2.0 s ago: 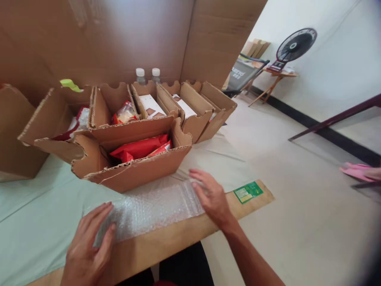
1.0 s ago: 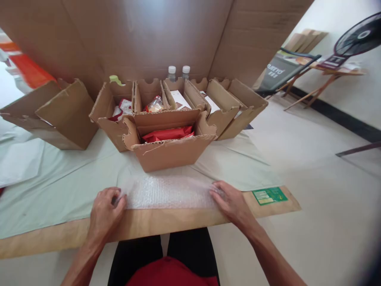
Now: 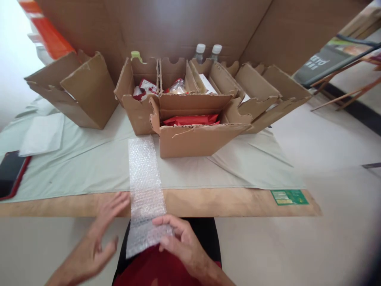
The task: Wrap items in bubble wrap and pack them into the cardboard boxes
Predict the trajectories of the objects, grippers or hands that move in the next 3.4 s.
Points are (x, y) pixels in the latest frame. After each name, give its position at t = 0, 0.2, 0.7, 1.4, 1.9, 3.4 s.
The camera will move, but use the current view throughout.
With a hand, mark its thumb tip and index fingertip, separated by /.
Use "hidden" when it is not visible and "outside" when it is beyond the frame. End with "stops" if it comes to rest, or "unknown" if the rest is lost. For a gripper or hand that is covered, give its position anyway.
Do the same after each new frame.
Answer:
narrow bubble wrap strip: (146, 196) (141, 179) (143, 176) (136, 176) (137, 181) (200, 207)
left hand: (118, 226)/(128, 199) (124, 218)/(125, 198) (126, 197)/(122, 180) (128, 201)/(129, 189) (128, 195)/(127, 184) (154, 160)/(148, 133)
right hand: (158, 240)/(151, 224) (154, 211)/(150, 192) (155, 205)/(149, 201) (150, 201)/(143, 199) (149, 202)/(141, 195) (211, 200)/(207, 186)

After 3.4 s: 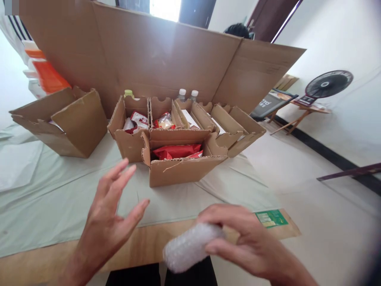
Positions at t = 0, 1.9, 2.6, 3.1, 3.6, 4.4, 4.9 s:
narrow bubble wrap strip: (192, 247) (117, 196) (46, 241) (64, 206) hidden hidden hidden
cardboard box with red snack bags: (180, 159) (147, 187) (61, 222) (47, 183) (91, 132) stops
cardboard box with white and purple packs: (63, 123) (63, 123) (63, 123) (63, 123) (63, 123) (46, 138) (58, 186)
left hand: (144, 196)/(140, 169) (135, 221)/(126, 207) (86, 251)/(61, 233) (95, 234)/(52, 226) (125, 174)/(106, 157) (39, 150)/(31, 156) unknown
right hand: (202, 238)/(197, 222) (197, 202)/(195, 196) (132, 193)/(134, 169) (102, 167)/(108, 148) (128, 174)/(122, 168) (128, 174)/(122, 173) (132, 175)/(126, 172)

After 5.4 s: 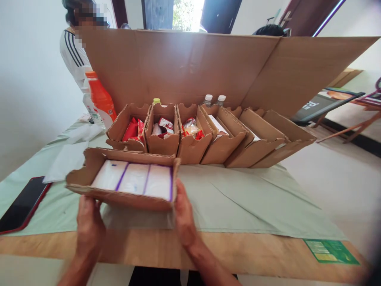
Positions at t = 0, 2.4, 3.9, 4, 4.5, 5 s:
cardboard box with white and purple packs: (126, 181) (179, 172) stops
wide bubble wrap sheet: (64, 161) outside (220, 253) (219, 252) (219, 247) (224, 247)
left hand: (102, 194)/(103, 182) outside (206, 238)/(205, 211) (201, 235)/(200, 209) outside/(217, 263) (186, 240)/(182, 244)
right hand: (175, 194)/(173, 176) outside/(204, 254) (215, 219)/(209, 200) (209, 216)/(205, 198) outside/(242, 262) (251, 253)/(241, 239)

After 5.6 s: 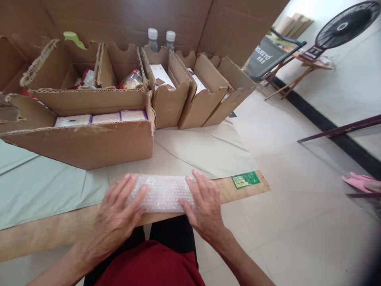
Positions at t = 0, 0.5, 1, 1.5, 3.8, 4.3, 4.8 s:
cardboard box with white and purple packs: (86, 133) (86, 133) (86, 133) (86, 133) (96, 133) (32, 179) outside
wide bubble wrap sheet: (162, 194) (159, 195) (158, 195) (162, 200) (99, 116) (57, 148) (25, 153)
left hand: (139, 202)/(144, 186) (153, 215)/(159, 190) (132, 188)/(131, 186) (130, 192)/(133, 179) (76, 147)/(60, 128) unknown
right hand: (182, 196)/(184, 178) (170, 201)/(170, 180) (183, 190)/(182, 187) (193, 203)/(189, 182) (131, 143)/(140, 113) (130, 172)/(144, 122) (122, 182)/(136, 134)

